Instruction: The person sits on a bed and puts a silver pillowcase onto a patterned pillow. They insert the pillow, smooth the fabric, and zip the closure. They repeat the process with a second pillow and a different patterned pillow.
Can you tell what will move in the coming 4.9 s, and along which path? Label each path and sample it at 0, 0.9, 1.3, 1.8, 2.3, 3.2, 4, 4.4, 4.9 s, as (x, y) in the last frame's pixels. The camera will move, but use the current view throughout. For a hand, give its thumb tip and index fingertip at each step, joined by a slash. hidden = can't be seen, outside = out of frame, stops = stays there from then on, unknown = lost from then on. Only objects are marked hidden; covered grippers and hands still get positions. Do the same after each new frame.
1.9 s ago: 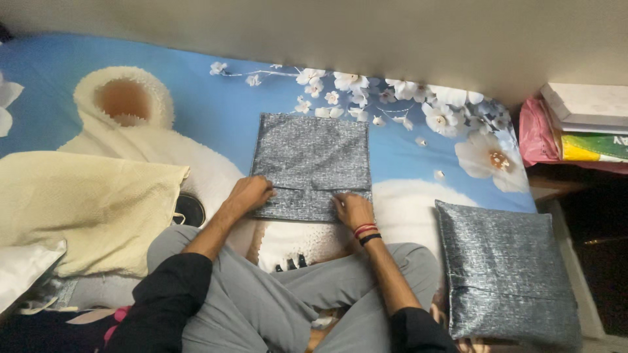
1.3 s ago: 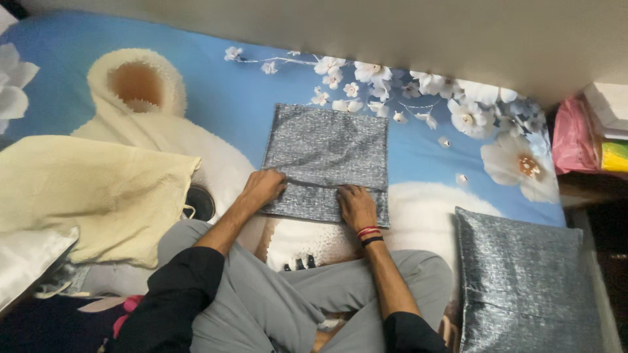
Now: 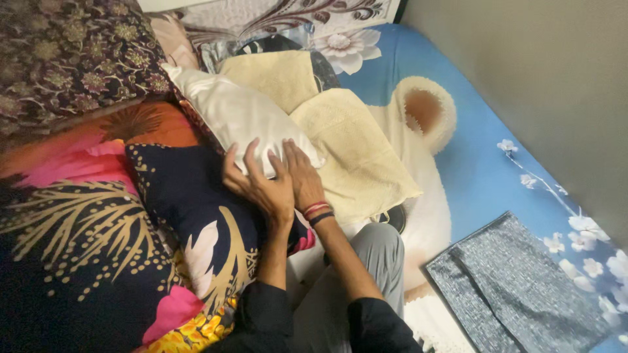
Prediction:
colorful floral tree-print pillow: (240, 118) (443, 146) (567, 314) (490, 335) (508, 325) (508, 323) (504, 323) stops
left hand: (272, 155)/(258, 144) (555, 238)/(577, 222) (556, 275)/(562, 246) (501, 285)/(481, 270) (529, 304)/(539, 276) (523, 314)/(539, 297) (540, 324)/(561, 297) (525, 329)/(540, 303) (524, 328)/(537, 303)
right hand: (281, 175)/(279, 151) (452, 210)/(458, 199) outside outside outside (544, 321)/(572, 316) (538, 328)/(565, 326) stops

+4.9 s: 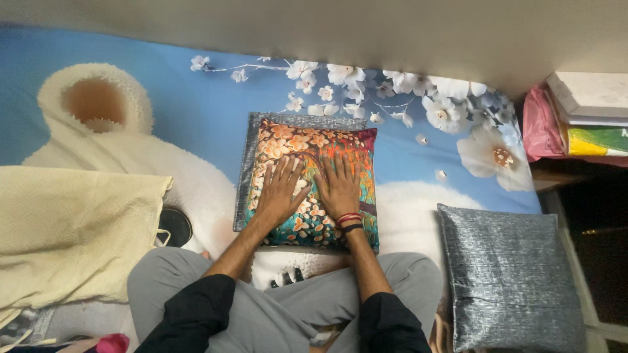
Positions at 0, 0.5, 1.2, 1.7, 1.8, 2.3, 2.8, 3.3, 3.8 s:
colorful floral tree-print pillow: (312, 186) (312, 185) (313, 185) (313, 187) (311, 186) (320, 215) (313, 275) (309, 272) (301, 280)
left hand: (309, 188)/(299, 161) (309, 188)/(299, 161) (309, 189)/(299, 161) (279, 167)/(262, 154) (269, 164)/(254, 155) (254, 163)/(252, 155) (272, 191)/(272, 184) (275, 172)/(273, 169) (274, 165)/(272, 163)
right hand: (316, 177)/(326, 155) (316, 176)/(325, 155) (316, 176)/(326, 154) (321, 176)/(323, 161) (324, 174)/(322, 161) (344, 175)/(345, 175) (314, 242)/(312, 240) (317, 235)/(312, 231) (311, 233)/(308, 232)

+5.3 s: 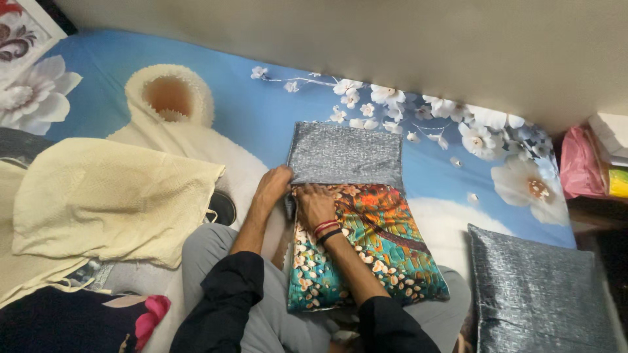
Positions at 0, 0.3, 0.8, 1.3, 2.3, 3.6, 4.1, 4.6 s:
silver pillowcase: (346, 167) (350, 166) (355, 169) (358, 176) (388, 173) (413, 185) (407, 184) (400, 178)
colorful floral tree-print pillow: (361, 245) (356, 245) (359, 246) (357, 249) (347, 241) (351, 245) (350, 252) (349, 243)
left hand: (287, 185)/(288, 179) (289, 189)/(290, 182) (285, 196)/(278, 189) (280, 212)/(279, 210) (384, 190)/(385, 183) (399, 205)/(404, 191) (384, 210)/(393, 202) (298, 187)/(303, 180)
right hand: (299, 199)/(299, 193) (294, 198)/(298, 192) (345, 230)/(353, 207) (326, 239)/(324, 228) (402, 204)/(402, 205) (400, 213)/(401, 216) (404, 217)/(405, 220) (409, 207)/(412, 196)

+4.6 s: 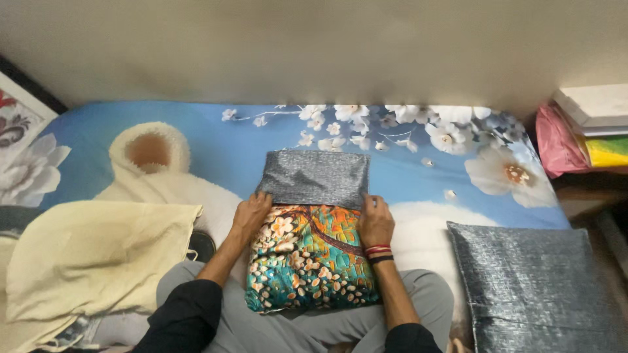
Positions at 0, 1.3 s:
silver pillowcase: (315, 182) (293, 179)
colorful floral tree-print pillow: (312, 253) (296, 246)
left hand: (260, 208)/(264, 200) (248, 221)/(245, 219)
right hand: (362, 208)/(363, 197) (254, 215)/(255, 209)

